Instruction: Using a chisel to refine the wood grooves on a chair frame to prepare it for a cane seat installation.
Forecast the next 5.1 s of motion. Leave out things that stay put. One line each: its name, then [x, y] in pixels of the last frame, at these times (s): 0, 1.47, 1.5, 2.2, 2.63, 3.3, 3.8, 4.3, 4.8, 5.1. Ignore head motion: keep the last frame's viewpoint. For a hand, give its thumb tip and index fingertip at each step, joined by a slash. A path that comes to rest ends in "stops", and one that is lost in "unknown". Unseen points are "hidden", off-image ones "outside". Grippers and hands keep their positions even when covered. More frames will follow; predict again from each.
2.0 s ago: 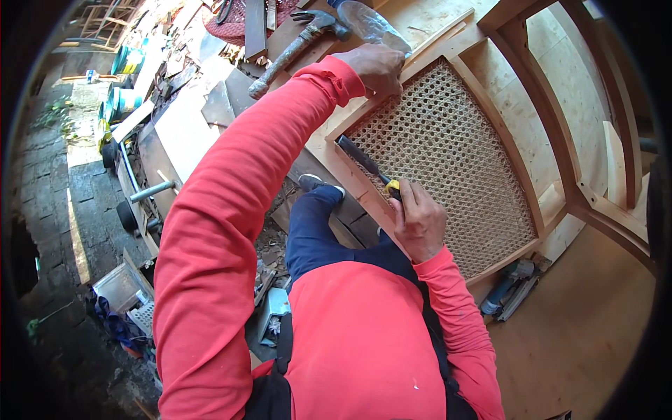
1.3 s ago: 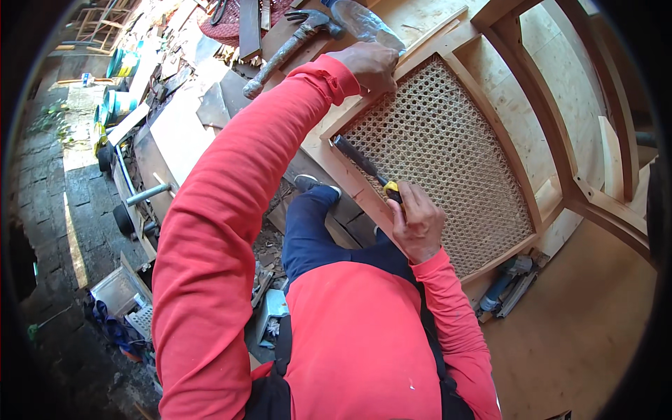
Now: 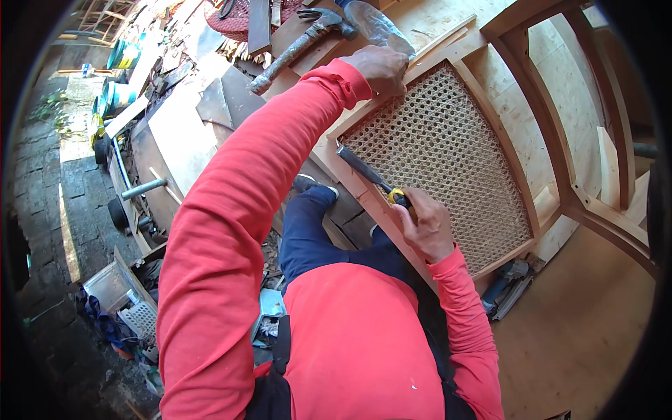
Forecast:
chisel with yellow and black handle: [382, 184] [388, 206] [387, 207] [396, 213] [371, 224] [397, 224] [419, 235] [414, 239] [426, 249] [427, 251]
left hand: [401, 89]/[384, 84] [409, 101]/[393, 90] [409, 101]/[393, 90] [387, 97]/[380, 89] [337, 223]/[342, 212] [358, 226]/[375, 212] [391, 226]/[414, 222] [389, 227]/[412, 229] [402, 236]/[424, 240] [409, 238]/[427, 242]
right hand: [396, 207]/[403, 193] [392, 246]/[402, 221] [391, 247]/[403, 222] [391, 248]/[410, 233] [341, 255]/[374, 245] [394, 277]/[391, 274] [413, 279]/[409, 274] [400, 258]/[396, 256] [388, 224]/[386, 223] [389, 219]/[394, 224]

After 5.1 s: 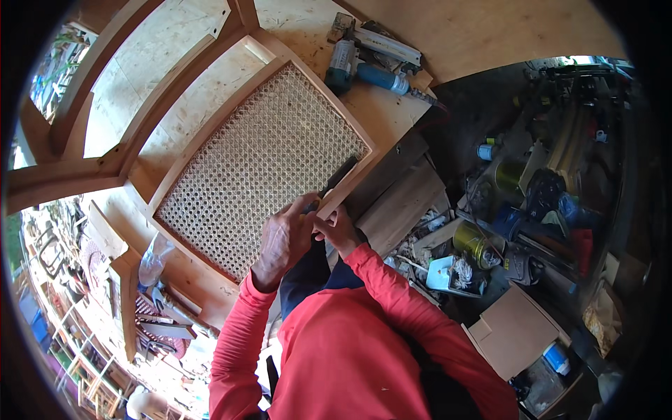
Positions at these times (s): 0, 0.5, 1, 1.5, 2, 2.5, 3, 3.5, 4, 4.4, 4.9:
chisel with yellow and black handle: [324, 192] [303, 188] [301, 196] [299, 197] [308, 163] [308, 156] [310, 152] [315, 162] [314, 158] [318, 159] [320, 168]
left hand: [312, 215]/[314, 196] [289, 219]/[289, 197] [291, 226]/[288, 207] [289, 224]/[288, 203] [297, 193]/[297, 170] [296, 185]/[295, 165] [300, 176]/[299, 158] [300, 186]/[301, 167] [304, 177]/[306, 161] [308, 182]/[307, 164] [308, 190]/[310, 171]
right hand: [311, 217]/[323, 201] [370, 183]/[372, 181] [362, 155]/[366, 156] [417, 170]/[416, 162] [357, 150]/[373, 126] [354, 153]/[369, 130] [340, 155]/[367, 131] [355, 146]/[369, 129] [368, 135]/[367, 124] [364, 119]/[366, 116] [384, 133]/[386, 122]

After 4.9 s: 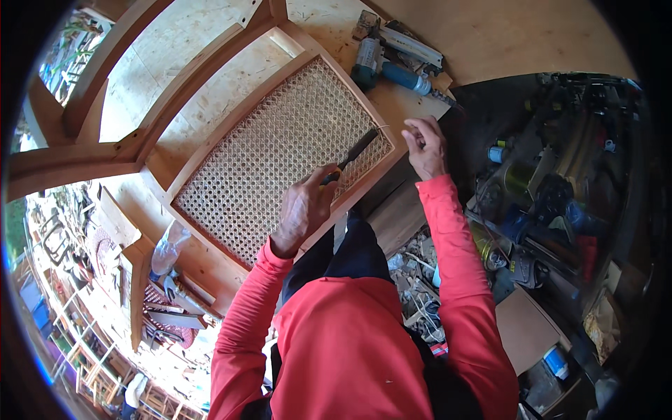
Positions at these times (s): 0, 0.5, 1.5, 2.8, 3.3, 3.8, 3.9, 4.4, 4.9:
chisel with yellow and black handle: [344, 163] [346, 162] [353, 172] [339, 170] [341, 168] [324, 163] [317, 162] [312, 158] [245, 171]
left hand: [332, 184]/[334, 165] [334, 182]/[337, 164] [337, 196]/[341, 175] [329, 193]/[328, 175] [332, 192]/[329, 173] [320, 192]/[313, 173] [314, 190]/[308, 170] [310, 187]/[302, 165] [246, 199]/[239, 183]
right hand: [405, 132]/[407, 122] [387, 128]/[388, 126] [408, 144]/[408, 131] [446, 196]/[448, 189] [405, 150]/[407, 141] [385, 126]/[388, 113] stops

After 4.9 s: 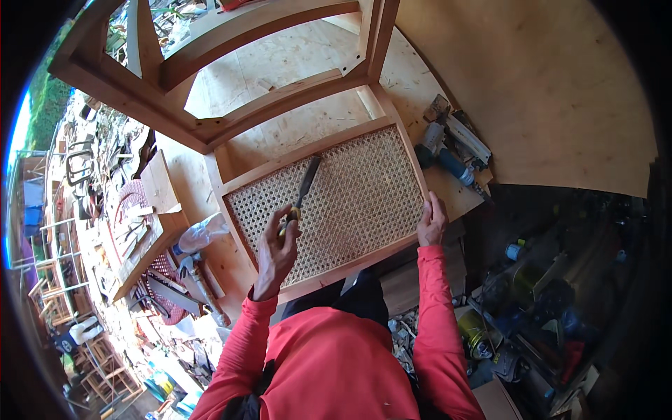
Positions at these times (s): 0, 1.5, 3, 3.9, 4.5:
chisel with yellow and black handle: [300, 198] [291, 212] [257, 234] [333, 192] [275, 221]
left hand: [293, 222]/[290, 207] [289, 238]/[283, 222] [258, 260]/[253, 244] [324, 215]/[325, 199] [264, 246]/[262, 229]
right hand: [427, 202]/[430, 191] [464, 156]/[457, 167] [423, 181]/[429, 187] [422, 182]/[433, 185] [383, 161]/[384, 154]

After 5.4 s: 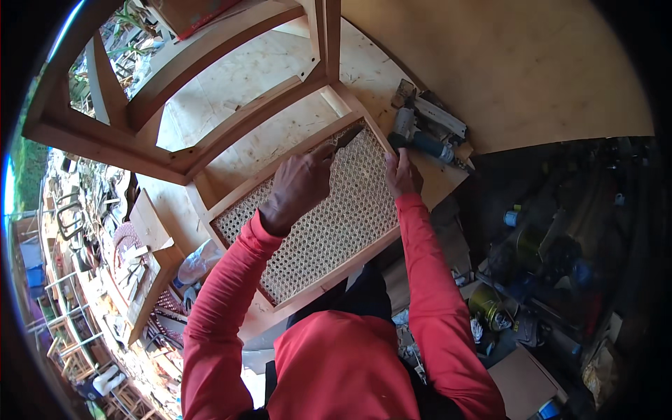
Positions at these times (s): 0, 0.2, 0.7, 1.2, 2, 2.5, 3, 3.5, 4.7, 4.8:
chisel with yellow and black handle: [334, 149] [300, 162] [297, 176] [311, 168] [311, 170] [307, 178] [309, 178] [322, 166] [218, 263] [221, 268]
left hand: [325, 162]/[329, 155] [288, 177]/[294, 169] [278, 203]/[284, 183] [298, 188]/[302, 170] [303, 189]/[305, 176] [296, 197]/[299, 183] [297, 200]/[299, 185] [313, 184]/[314, 173] [220, 283]/[212, 269] [225, 289]/[217, 276]
right hand: [388, 153]/[397, 149] [386, 153]/[393, 147] [387, 154]/[393, 157] [387, 154]/[393, 160] [388, 153]/[394, 158] [389, 158]/[395, 163] [392, 160]/[396, 164] [391, 162]/[396, 167] [396, 157]/[399, 160] [397, 158]/[401, 160]

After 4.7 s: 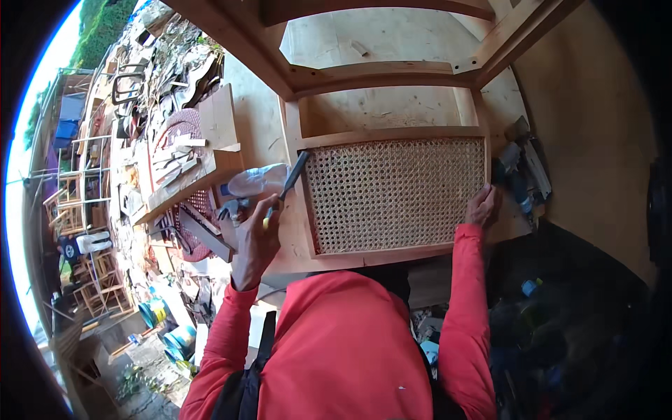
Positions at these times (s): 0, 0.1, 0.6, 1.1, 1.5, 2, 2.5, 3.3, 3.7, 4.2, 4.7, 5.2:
chisel with yellow and black handle: [285, 192] [285, 198] [309, 220] [326, 234] stops
left hand: [277, 212]/[276, 195] [278, 221]/[277, 204] [303, 245]/[299, 227] [324, 261]/[315, 241] [341, 257]/[331, 249] stops
right hand: [487, 184]/[487, 187] [488, 185]/[488, 188] [494, 188]/[496, 190] [497, 186]/[498, 189] [490, 184]/[498, 179] [363, 152]/[365, 148] [354, 140]/[358, 141] [341, 167]/[338, 165] [351, 147]/[353, 146] [359, 160]/[350, 161] [366, 184]/[348, 185] [348, 181]/[327, 178]

